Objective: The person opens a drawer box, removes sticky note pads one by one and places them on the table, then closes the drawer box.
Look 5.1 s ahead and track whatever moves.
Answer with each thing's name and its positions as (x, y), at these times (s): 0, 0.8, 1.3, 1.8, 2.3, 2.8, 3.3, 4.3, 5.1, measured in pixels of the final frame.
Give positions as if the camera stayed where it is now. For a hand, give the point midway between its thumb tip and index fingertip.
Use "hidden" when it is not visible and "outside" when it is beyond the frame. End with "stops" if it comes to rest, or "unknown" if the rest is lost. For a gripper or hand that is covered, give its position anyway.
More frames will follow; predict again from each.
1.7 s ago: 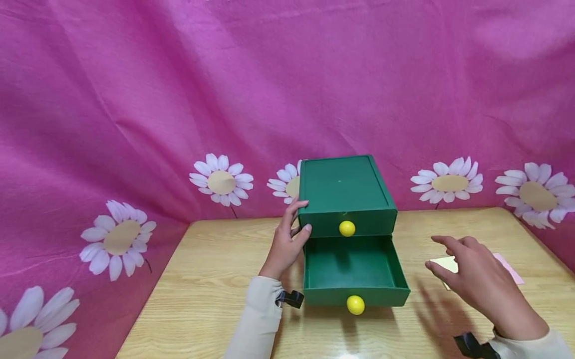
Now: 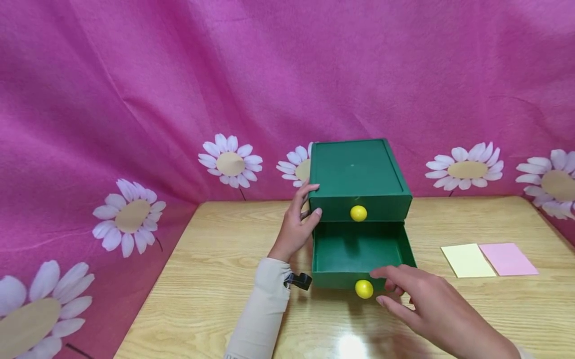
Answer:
green drawer with yellow knob: (363, 265) (363, 265) (363, 265) (362, 265) (362, 263) (361, 259) (361, 254) (359, 245) (357, 237)
right hand: (373, 285) (361, 304) (360, 293) (359, 289) (357, 286) (356, 279) (357, 272) (354, 259) (353, 243)

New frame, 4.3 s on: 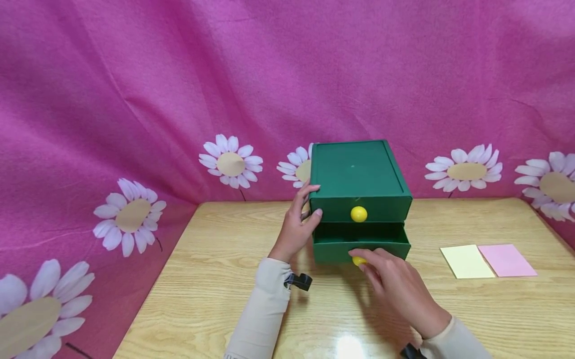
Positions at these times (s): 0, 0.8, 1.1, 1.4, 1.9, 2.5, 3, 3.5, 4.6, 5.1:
green drawer with yellow knob: (359, 245) (357, 238) (356, 237) stops
right hand: (355, 259) (353, 244) (353, 242) (352, 240) (352, 239) (351, 237) (351, 237) (352, 236) (358, 236) (362, 238)

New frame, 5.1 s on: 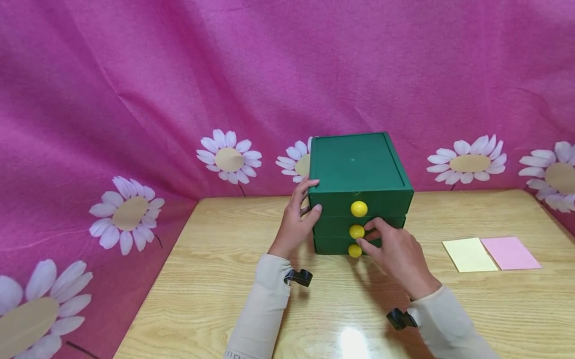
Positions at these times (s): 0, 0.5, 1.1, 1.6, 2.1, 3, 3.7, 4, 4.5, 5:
right hand: (363, 234) (364, 244) (356, 252) (353, 252) (352, 251) (351, 249) (352, 249) (352, 251) (352, 253) (353, 258)

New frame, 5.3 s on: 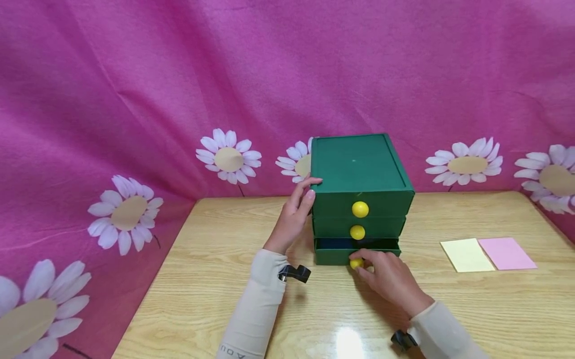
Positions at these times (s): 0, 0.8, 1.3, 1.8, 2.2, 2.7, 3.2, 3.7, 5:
green drawer with yellow knob: (357, 252) (358, 256) (358, 259) (359, 262) (359, 264) (360, 266) (360, 268) (361, 270) (361, 273)
right hand: (352, 261) (353, 269) (354, 274) (356, 278) (357, 283) (358, 288) (358, 291) (359, 295) (360, 300)

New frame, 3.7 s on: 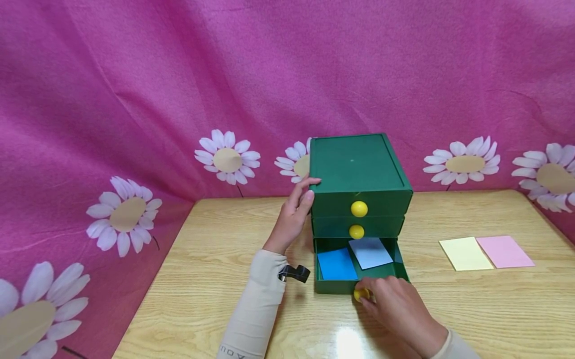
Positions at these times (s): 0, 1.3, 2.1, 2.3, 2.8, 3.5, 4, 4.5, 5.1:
right hand: (358, 294) (360, 299) (363, 290) (368, 280) (368, 262) stops

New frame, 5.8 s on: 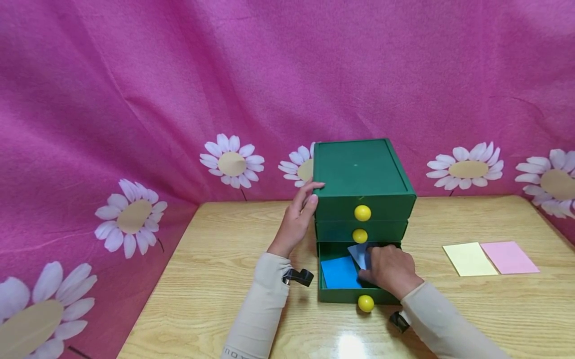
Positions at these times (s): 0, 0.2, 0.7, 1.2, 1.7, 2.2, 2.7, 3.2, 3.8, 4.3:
pale blue sticky note pad: (367, 256) (367, 256) (366, 256) (366, 257) (367, 259) (372, 261) (382, 264) (400, 266) (421, 267) (458, 273)
right hand: (367, 266) (367, 266) (366, 264) (367, 259) (369, 260) (374, 262) (383, 268) (400, 269) (421, 268) (454, 271)

